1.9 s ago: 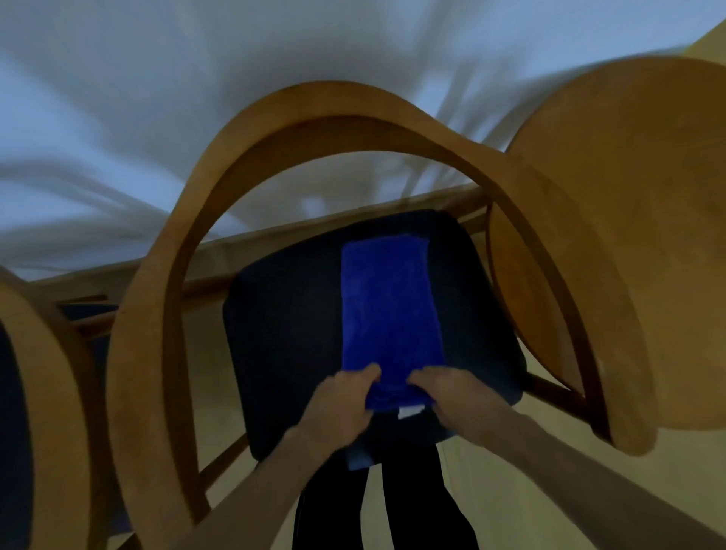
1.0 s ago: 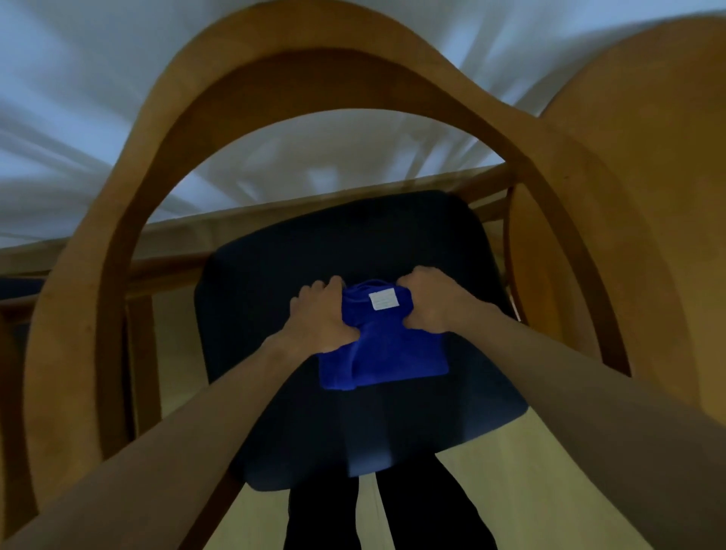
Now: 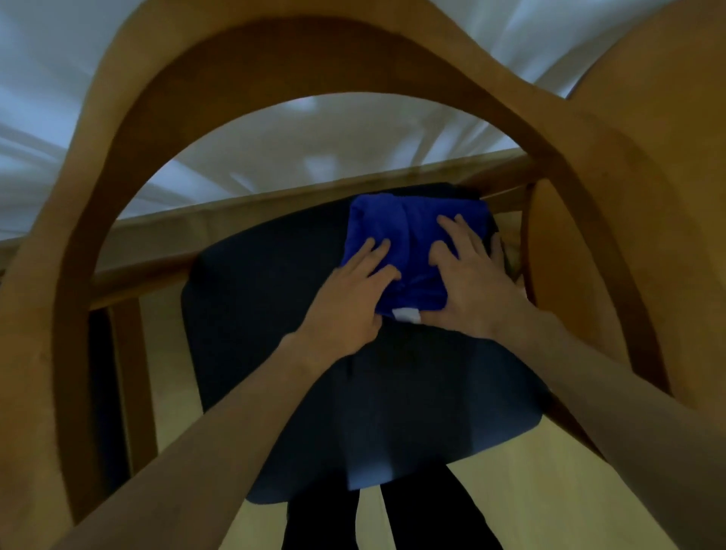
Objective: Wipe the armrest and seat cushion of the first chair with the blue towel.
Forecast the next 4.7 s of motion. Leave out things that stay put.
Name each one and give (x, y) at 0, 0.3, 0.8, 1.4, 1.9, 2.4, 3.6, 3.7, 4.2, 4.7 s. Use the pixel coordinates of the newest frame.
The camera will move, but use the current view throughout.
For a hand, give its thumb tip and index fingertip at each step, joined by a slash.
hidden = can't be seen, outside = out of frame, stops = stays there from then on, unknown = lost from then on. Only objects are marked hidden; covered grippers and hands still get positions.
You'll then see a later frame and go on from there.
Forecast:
blue towel: (414, 252) (408, 258) (414, 206) (451, 191) (360, 288) (424, 220) (258, 274) (218, 313) (322, 228) (208, 351)
left hand: (382, 314)/(398, 274) (330, 295)/(315, 240) (306, 267)/(290, 225) (313, 286)/(308, 258) (277, 293)/(270, 269) (253, 315)/(242, 289) (194, 347)/(172, 332) (179, 358)/(155, 350) (183, 371)/(161, 365) (150, 407)/(148, 398)
right hand: (410, 321)/(425, 261) (366, 291)/(383, 214) (412, 210)/(418, 162) (436, 205)/(466, 148) (352, 292)/(374, 230) (428, 218)/(435, 162) (257, 286)/(252, 237) (215, 333)/(192, 286) (307, 237)/(323, 191) (213, 360)/(171, 332)

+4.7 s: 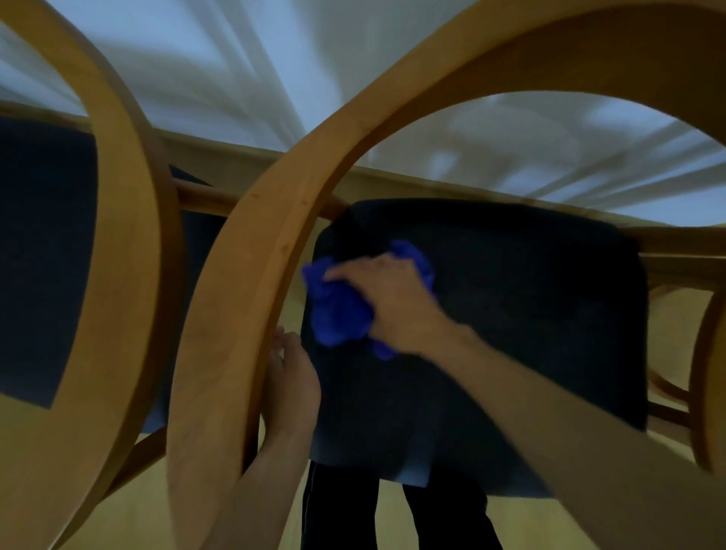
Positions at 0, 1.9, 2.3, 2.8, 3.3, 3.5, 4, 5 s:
blue towel: (354, 299) (332, 267) (400, 252) (483, 263) (616, 294) (597, 281) (623, 291) (538, 275)
left hand: (291, 331)/(279, 321) (263, 349)/(265, 333) (263, 353)/(268, 337) (308, 339)/(309, 335) (542, 309)/(553, 266) (537, 284)/(552, 241) (525, 286)/(536, 249) (466, 307)/(464, 269)
right hand: (354, 310)/(328, 269) (316, 289)/(279, 258) (393, 258)/(371, 231) (498, 294)/(473, 243) (612, 308)/(676, 280) (568, 297)/(620, 263) (621, 294)/(678, 287) (550, 281)/(549, 236)

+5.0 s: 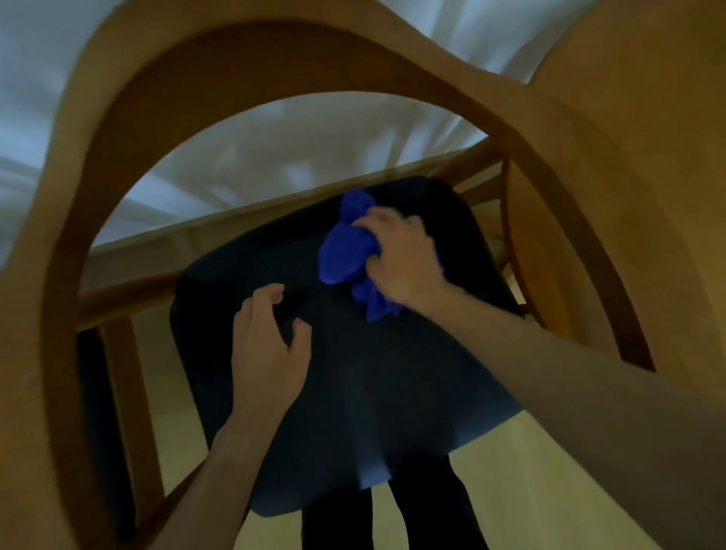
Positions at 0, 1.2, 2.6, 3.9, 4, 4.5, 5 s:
blue towel: (363, 253) (367, 357) (309, 307) (186, 359) (216, 459) (213, 357) (310, 445)
left hand: (299, 317)/(281, 284) (212, 490)/(197, 449) (250, 509)/(219, 476) (267, 545)/(244, 514) outside/(243, 522) outside/(258, 548) (282, 539)/(264, 511)
right hand: (374, 254)/(356, 216) (360, 376)/(372, 325) (317, 312)/(307, 273) (185, 371)/(175, 349) (211, 475)/(202, 464) (222, 369)/(192, 333) (328, 432)/(282, 421)

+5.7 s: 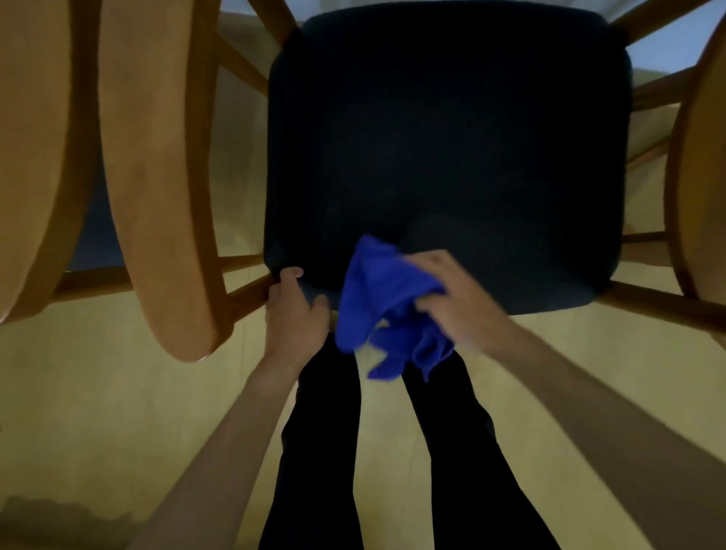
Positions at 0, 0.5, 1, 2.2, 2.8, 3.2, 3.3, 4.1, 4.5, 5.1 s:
blue towel: (389, 306) (486, 231) (526, 240) (488, 239) (418, 245) (575, 154) (508, 154) (563, 174) (471, 208) (510, 198)
left hand: (318, 294)/(302, 266) (332, 276)/(312, 244) (336, 266)/(326, 229) (327, 262)/(329, 230) (373, 233)/(381, 198) (414, 217)/(418, 175) (403, 223)/(405, 183) (263, 200)/(265, 165) (302, 227)/(300, 193) (326, 252)/(320, 217)
right hand: (416, 303)/(382, 270) (426, 248)/(481, 188) (496, 251)/(529, 211) (484, 255)/(527, 209) (416, 266)/(429, 209) (551, 154)/(616, 130) (488, 161)/(530, 112) (569, 176)/(634, 147) (470, 202)/(478, 160) (512, 188)/(545, 146)

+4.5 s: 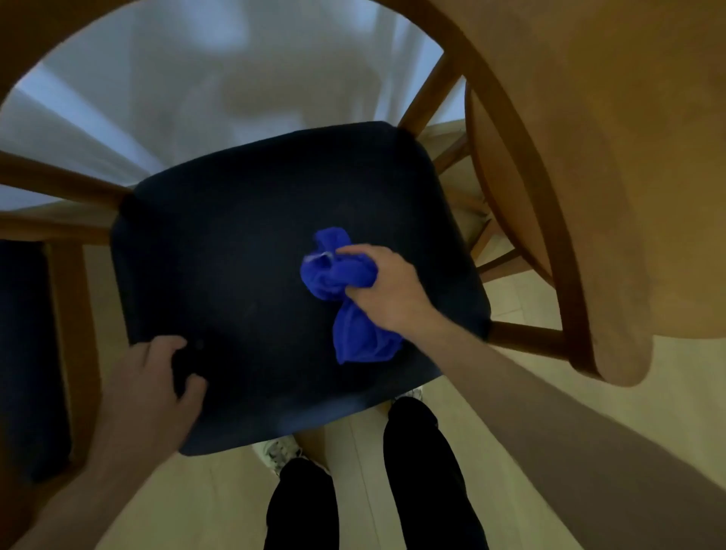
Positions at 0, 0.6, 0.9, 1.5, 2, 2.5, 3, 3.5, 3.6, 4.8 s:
blue towel: (352, 293) (380, 272) (395, 191) (409, 211) (446, 340) (349, 372) (437, 359) (452, 310) (441, 321) (192, 362)
left hand: (196, 376)/(183, 344) (220, 397)/(204, 364) (190, 391)/(175, 359) (245, 375)/(235, 338) (287, 365)/(277, 325) (278, 397)/(275, 362) (286, 379)/(284, 344) (280, 389)/(280, 357) (255, 393)/(257, 359) (165, 532)/(161, 491)
right hand: (348, 289)/(339, 250) (376, 264)/(387, 220) (408, 186)/(404, 132) (422, 191)/(433, 155) (457, 339)/(467, 308) (364, 406)/(343, 358) (422, 403)/(446, 345) (464, 331)/(461, 276) (450, 352)/(452, 296) (195, 385)/(166, 340)

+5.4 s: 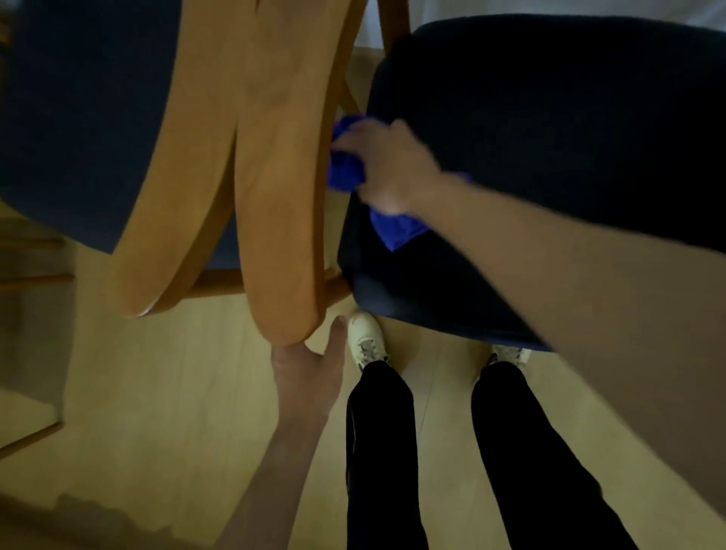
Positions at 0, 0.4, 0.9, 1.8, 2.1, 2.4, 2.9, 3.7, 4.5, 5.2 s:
blue towel: (374, 181) (451, 358) (447, 125) (404, 168) (581, 192) (632, 233) (558, 307) (619, 279) outside (414, 159)
left hand: (338, 314)/(310, 308) (332, 307)/(300, 299) (385, 299)/(384, 261) (364, 200)/(360, 182) (366, 197)/(359, 185) (384, 198)/(399, 188) (382, 211)/(393, 208) (441, 235)/(443, 236) (503, 91)/(501, 101) (372, 199)/(391, 202)
right hand: (363, 184)/(333, 152) (429, 381)/(406, 355) (457, 162)/(459, 83) (404, 198)/(388, 148) (599, 205)/(585, 155) (584, 274)/(637, 224) (562, 331)/(577, 272) (596, 330)/(653, 259) outside (409, 182)/(370, 150)

